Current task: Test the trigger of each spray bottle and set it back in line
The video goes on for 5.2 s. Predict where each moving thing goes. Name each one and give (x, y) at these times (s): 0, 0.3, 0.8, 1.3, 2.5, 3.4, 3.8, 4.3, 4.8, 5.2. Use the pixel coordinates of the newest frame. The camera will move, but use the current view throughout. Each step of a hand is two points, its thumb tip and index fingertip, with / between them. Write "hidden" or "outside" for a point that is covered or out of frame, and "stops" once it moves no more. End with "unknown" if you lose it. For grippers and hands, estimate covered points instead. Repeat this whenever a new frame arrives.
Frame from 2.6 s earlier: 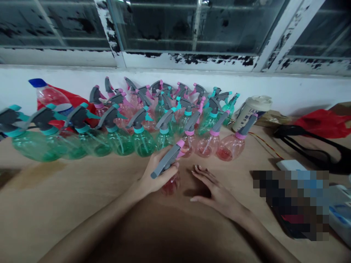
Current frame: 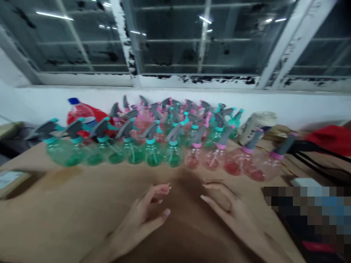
green spray bottle: (58, 148) (58, 148) (58, 148) (34, 164) (184, 203) (183, 192) (183, 187) stops
left hand: (166, 209)/(170, 190) (105, 208)/(112, 196) (57, 157)/(44, 151) (50, 164)/(36, 159) (193, 209)/(190, 169) unknown
right hand: (209, 199)/(207, 189) (156, 214)/(150, 204) (124, 234)/(117, 222) (130, 231)/(125, 222) (182, 236)/(183, 185) (202, 196)/(200, 177) stops

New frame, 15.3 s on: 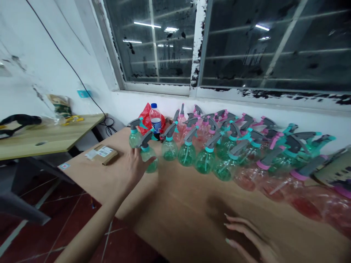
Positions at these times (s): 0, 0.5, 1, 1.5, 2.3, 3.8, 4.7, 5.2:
green spray bottle: (148, 156) (203, 197) (273, 228) (267, 218) (273, 198) (270, 196) stops
left hand: (154, 156)/(144, 150) (206, 204)/(192, 190) (271, 238)/(250, 202) (269, 203)/(271, 196) (263, 189)/(266, 189) (262, 189)/(267, 187) stops

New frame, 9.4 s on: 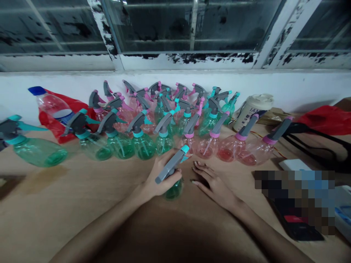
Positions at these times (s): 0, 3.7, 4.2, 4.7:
green spray bottle: (173, 179) (65, 151) stops
green spray bottle: (93, 143) (75, 153) (76, 160) (80, 209)
left hand: (180, 170)/(182, 168) (86, 154)/(75, 143) (91, 156)/(80, 153) (111, 200)/(94, 193)

